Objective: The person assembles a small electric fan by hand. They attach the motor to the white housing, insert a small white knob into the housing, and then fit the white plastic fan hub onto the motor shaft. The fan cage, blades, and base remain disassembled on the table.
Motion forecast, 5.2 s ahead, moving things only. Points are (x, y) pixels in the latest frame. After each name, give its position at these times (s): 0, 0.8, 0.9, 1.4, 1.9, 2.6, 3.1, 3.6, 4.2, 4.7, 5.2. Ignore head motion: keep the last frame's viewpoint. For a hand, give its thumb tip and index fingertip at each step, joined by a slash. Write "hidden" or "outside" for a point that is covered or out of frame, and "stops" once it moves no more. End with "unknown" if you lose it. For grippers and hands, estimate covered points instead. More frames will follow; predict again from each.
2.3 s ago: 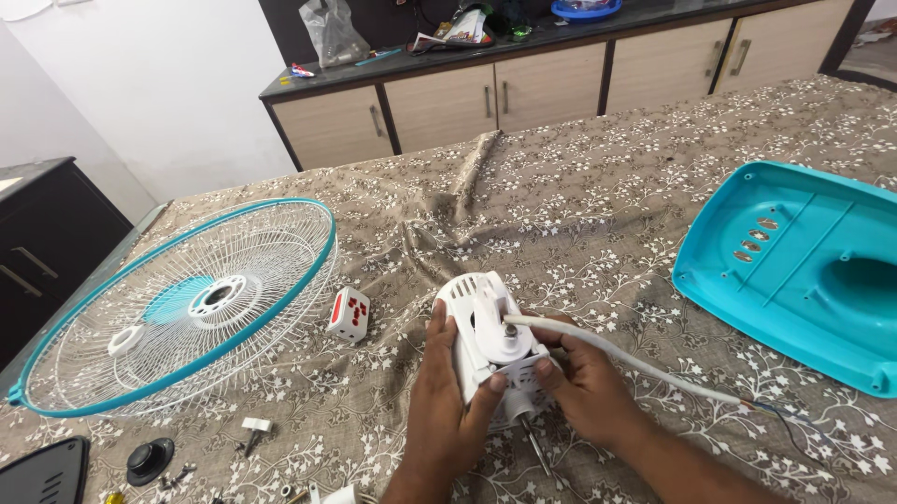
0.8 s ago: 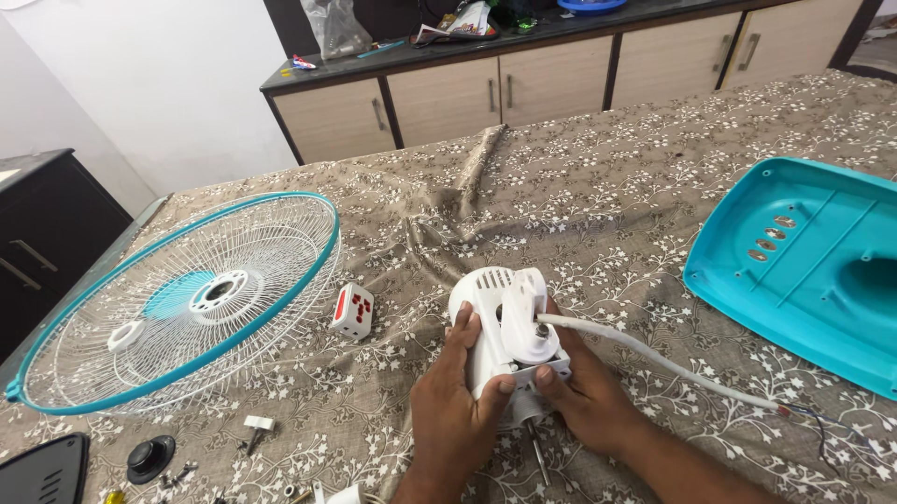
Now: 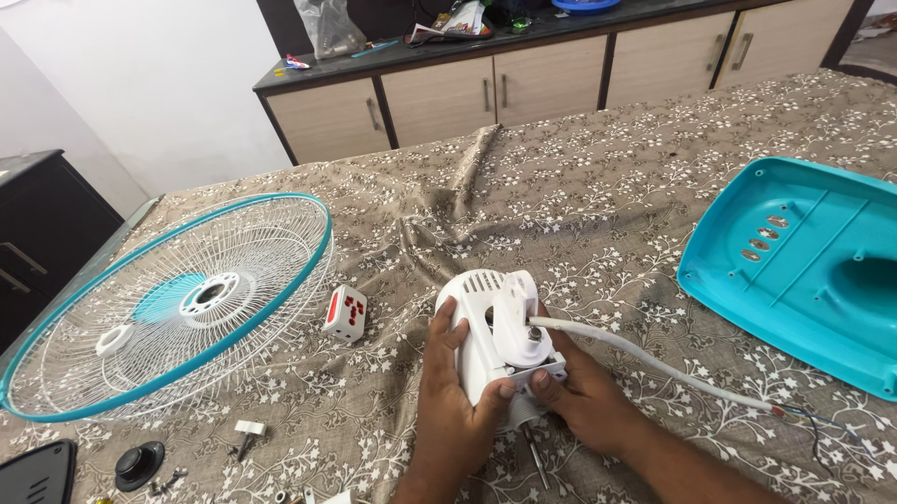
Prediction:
white fan motor housing with shaft and cord: (498, 350) (504, 348) (505, 349) (502, 352) (562, 406) (561, 414) (568, 427) (565, 433) (561, 428) (563, 420) (555, 424)
left hand: (511, 380)/(446, 312) (498, 375)/(472, 321) (498, 377)/(474, 321) (498, 367)/(468, 320) (487, 347)/(499, 389) (492, 340)/(495, 379) (536, 421)/(535, 416) (562, 467)/(531, 428) (551, 460)/(529, 424) (525, 428)/(494, 331) (523, 435)/(491, 331)
right hand: (537, 371)/(529, 321) (544, 370)/(539, 321) (544, 372)/(537, 320) (537, 354)/(533, 306) (540, 330)/(590, 388) (548, 331)/(577, 330) (618, 312)/(607, 331) (611, 486)/(625, 427) (595, 485)/(612, 438) (621, 477)/(618, 428) (655, 435)/(616, 422)

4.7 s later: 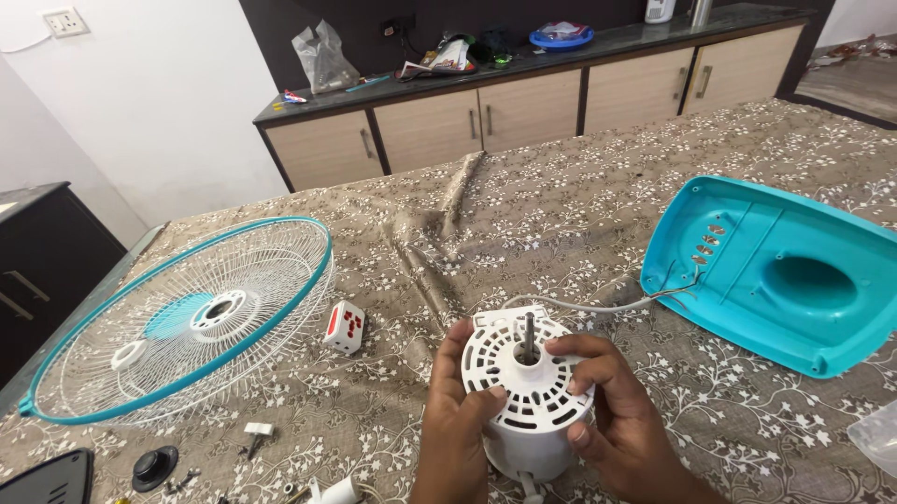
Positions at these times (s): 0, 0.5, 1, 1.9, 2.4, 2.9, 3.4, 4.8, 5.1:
white fan motor housing with shaft and cord: (528, 389) (523, 393) (522, 386) (524, 387) (523, 393) (525, 392) (540, 391) (561, 419) (565, 420)
left hand: (498, 397)/(473, 322) (496, 402)/(471, 322) (476, 338)/(478, 326) (479, 338)/(492, 317) (477, 325)/(484, 312) (484, 321)/(499, 326) (503, 371)/(490, 324) (560, 429)/(530, 392) (554, 423)/(533, 392)
right hand: (572, 427)/(572, 393) (599, 394)/(573, 390) (544, 321)/(534, 312) (544, 326)/(529, 316) (543, 332)/(526, 320) (544, 333)/(520, 318) (572, 339)/(552, 320) (572, 353)/(586, 373) (571, 350)/(599, 373)

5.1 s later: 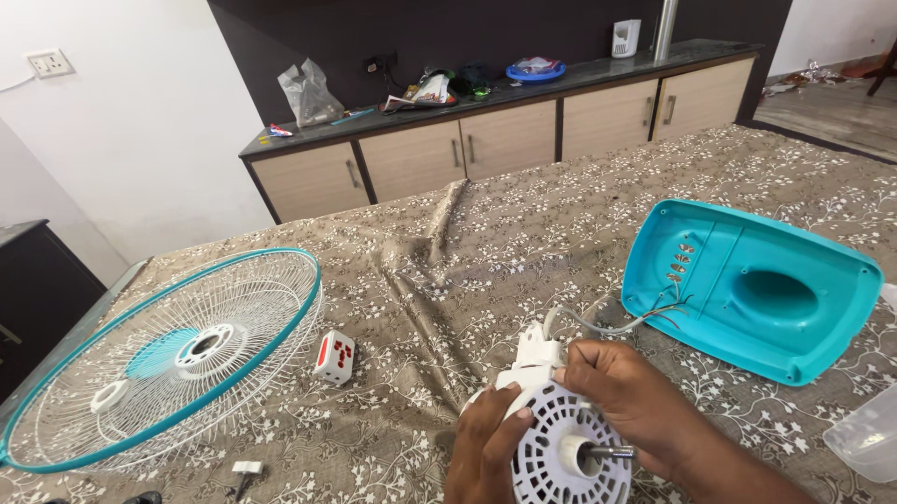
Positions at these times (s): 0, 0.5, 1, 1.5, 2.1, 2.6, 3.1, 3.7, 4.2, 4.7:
white fan motor housing with shaft and cord: (552, 437) (550, 437) (547, 441) (541, 442) (539, 451) (533, 461) (533, 464) (534, 475) (531, 474) (531, 454)
left hand: (542, 441)/(520, 410) (544, 444)/(514, 409) (548, 452)/(515, 414) (539, 434)/(521, 391) (537, 428)/(529, 380) (529, 449)/(530, 409) (528, 450)/(536, 409) (543, 489)/(538, 439) (543, 495)/(530, 445) (525, 449)/(506, 401)
right hand: (555, 368)/(583, 389) (551, 370)/(581, 389) (557, 373)/(577, 393) (553, 375)/(573, 399) (544, 394)/(543, 412) (530, 412)/(561, 433) (529, 418)/(566, 435) (534, 442)/(567, 453) (535, 443)/(568, 456) (549, 401)/(542, 399)

